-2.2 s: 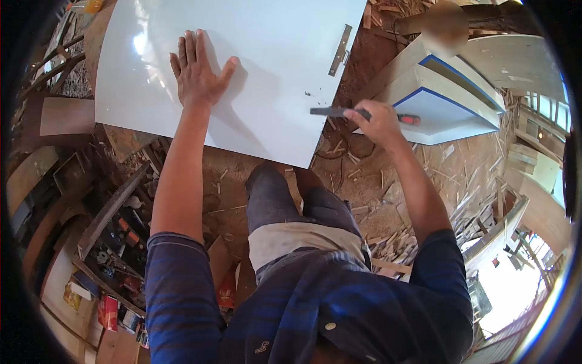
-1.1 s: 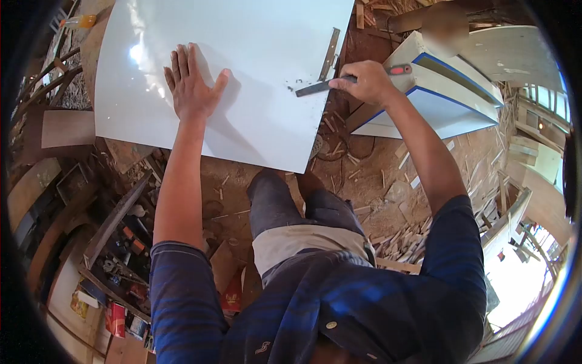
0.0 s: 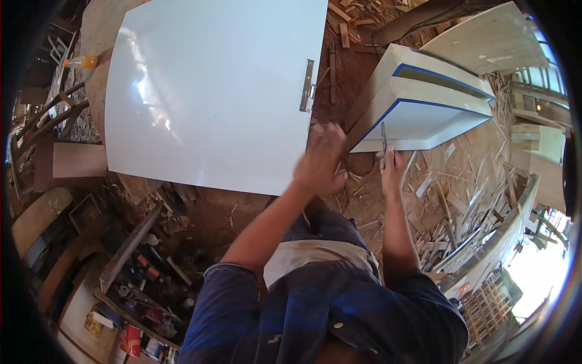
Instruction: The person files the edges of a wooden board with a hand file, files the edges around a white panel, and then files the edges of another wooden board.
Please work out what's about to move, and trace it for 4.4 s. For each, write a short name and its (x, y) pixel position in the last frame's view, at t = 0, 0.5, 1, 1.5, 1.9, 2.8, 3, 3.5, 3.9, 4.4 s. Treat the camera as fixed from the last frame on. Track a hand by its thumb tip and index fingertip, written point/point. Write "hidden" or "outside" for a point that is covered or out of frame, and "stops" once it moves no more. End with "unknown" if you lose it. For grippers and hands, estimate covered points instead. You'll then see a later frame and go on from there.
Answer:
hand file with red and black handle: (385, 150) (349, 136) (351, 102) (352, 95) (352, 95) (351, 99) (350, 116) (340, 147) (333, 141) (326, 147)
left hand: (344, 172)/(340, 131) (227, 74)/(203, 53) stops
right hand: (388, 146)/(379, 159) (333, 129)/(341, 132) (328, 110)/(349, 106) (328, 103)/(350, 101) (327, 102)/(349, 101) (326, 102)/(349, 103) (324, 115)/(347, 123) (316, 141)/(338, 150) (308, 135)/(332, 145) (301, 140)/(324, 151)

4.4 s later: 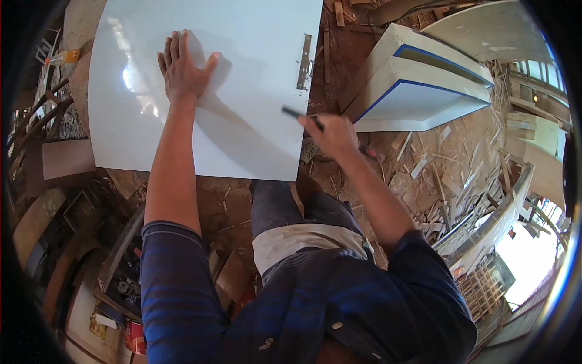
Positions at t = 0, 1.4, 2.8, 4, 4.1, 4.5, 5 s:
hand file with red and black handle: (326, 129) (313, 154) (323, 122) (344, 117) (347, 108) (355, 90) (346, 153)
right hand: (299, 122)/(323, 133) (290, 144)/(306, 155) (302, 110)/(309, 126) (324, 94)/(340, 120) (323, 90)/(339, 114) (324, 84)/(348, 96) (322, 149)/(342, 159)

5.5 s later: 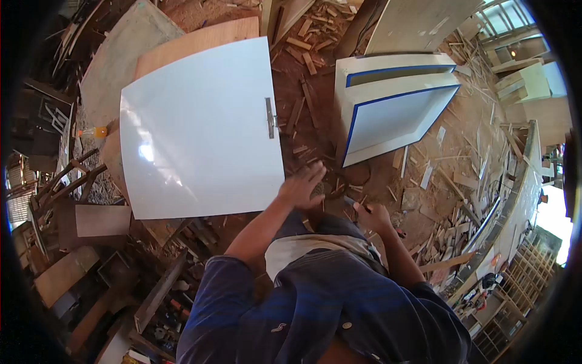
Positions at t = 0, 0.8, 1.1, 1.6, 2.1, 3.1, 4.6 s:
hand file with red and black handle: (368, 210) (358, 208) (312, 182) (302, 161) (299, 154) (300, 152) (302, 170)
left hand: (320, 194)/(317, 160) (313, 225)/(309, 203) (227, 167)/(202, 159) (209, 158)/(179, 152) stops
right hand: (356, 207)/(369, 216) (345, 205)/(354, 206) (299, 180)/(309, 183) (289, 155)/(300, 161) (287, 148)/(300, 156) (288, 143)/(300, 152) (284, 165)/(293, 171)

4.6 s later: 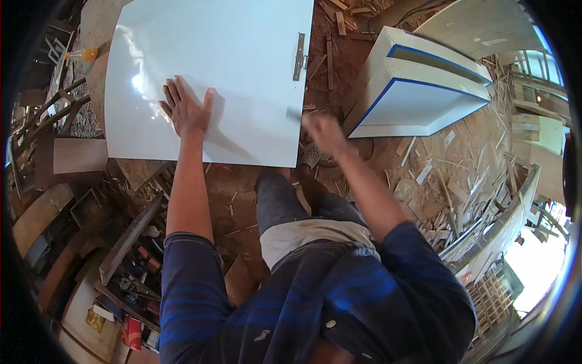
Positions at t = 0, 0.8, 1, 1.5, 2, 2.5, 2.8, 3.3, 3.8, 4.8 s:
hand file with red and black handle: (323, 130) (315, 90) (316, 127) (335, 65) (323, 30) (327, 12) (330, 1) outside outside (391, 123)
left hand: (210, 90)/(175, 76) (212, 89)/(175, 75) (212, 87)/(175, 73) (239, 39)/(209, 19) (251, 25)/(220, 5) (251, 23)/(220, 6) (251, 21)/(221, 4) (252, 22)/(220, 5) (250, 24)/(218, 6) outside
right hand: (303, 119)/(310, 129) (297, 78)/(308, 93) (293, 118)/(304, 129) (317, 50)/(323, 68) (309, 19)/(317, 38) (311, 1)/(320, 22) outside/(323, 10) outside outside (388, 108)/(382, 127)

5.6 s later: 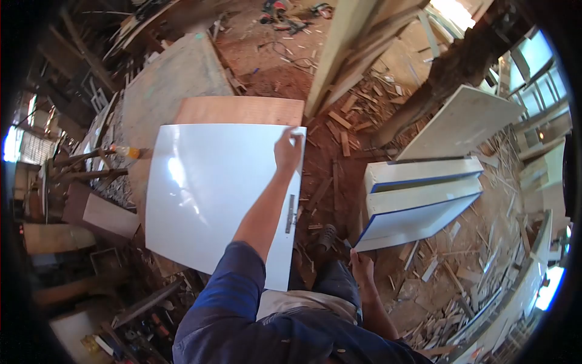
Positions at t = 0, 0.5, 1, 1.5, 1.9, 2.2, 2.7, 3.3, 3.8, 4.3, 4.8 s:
hand file with red and black handle: (358, 258) (335, 244) (331, 255) (328, 300) (339, 299) (341, 294) (395, 256) (476, 53) outside outside outside
white-faced plywood panel with hinge: (223, 194) (223, 194) (223, 194) (223, 194) (213, 203) (187, 203) (181, 130) (199, 95) (195, 97) stops
left hand: (301, 136)/(294, 127) (285, 296)/(278, 272) (285, 295)/(278, 278) (265, 284)/(266, 273) (250, 303)/(252, 289) (199, 324)/(209, 315) (165, 210)/(149, 160) (174, 59)/(166, 39) (223, 23)/(180, 22) (201, 7)/(181, 16) outside/(178, 14)
right hand: (353, 250)/(352, 263) (324, 240)/(333, 246) (318, 255)/(332, 257) (313, 299)/(327, 299) (327, 296)/(336, 296) (328, 292)/(339, 289) (378, 249)/(376, 253) outside outside outside outside

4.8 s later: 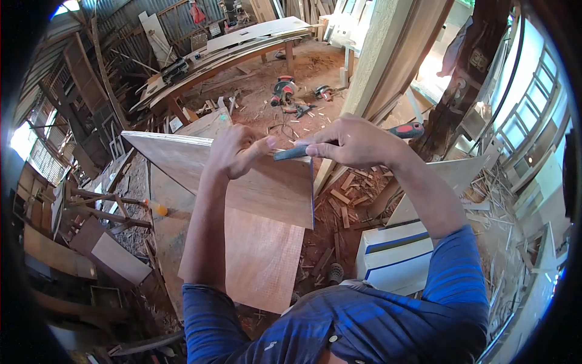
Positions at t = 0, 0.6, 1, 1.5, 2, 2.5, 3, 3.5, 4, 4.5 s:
hand file with red and black handle: (344, 142) (347, 146) (343, 144) (349, 147) (334, 177) (346, 199) (319, 230) (338, 259) (322, 180) (307, 206)
white-faced plywood panel with hinge: (235, 180) (234, 182) (235, 183) (236, 180) (234, 180) (238, 185) (236, 181) (236, 183) (232, 176) (221, 188)
left hand: (278, 143)/(263, 149) (273, 143)/(250, 155) (270, 139)/(250, 152) (270, 137)/(255, 150) (270, 143)/(260, 151) (291, 163)/(260, 163) (291, 167)/(260, 163) (288, 169)/(253, 159) (291, 153)/(261, 142) (179, 178)/(145, 169)
right hand: (313, 155)/(302, 148) (314, 159)/(305, 153) (309, 156)/(304, 150) (318, 154)/(310, 150) (311, 171)/(309, 171) (331, 182)/(326, 151) (303, 221)/(315, 190) (328, 252)/(324, 255) (295, 187)/(305, 167) (277, 207)/(285, 198)

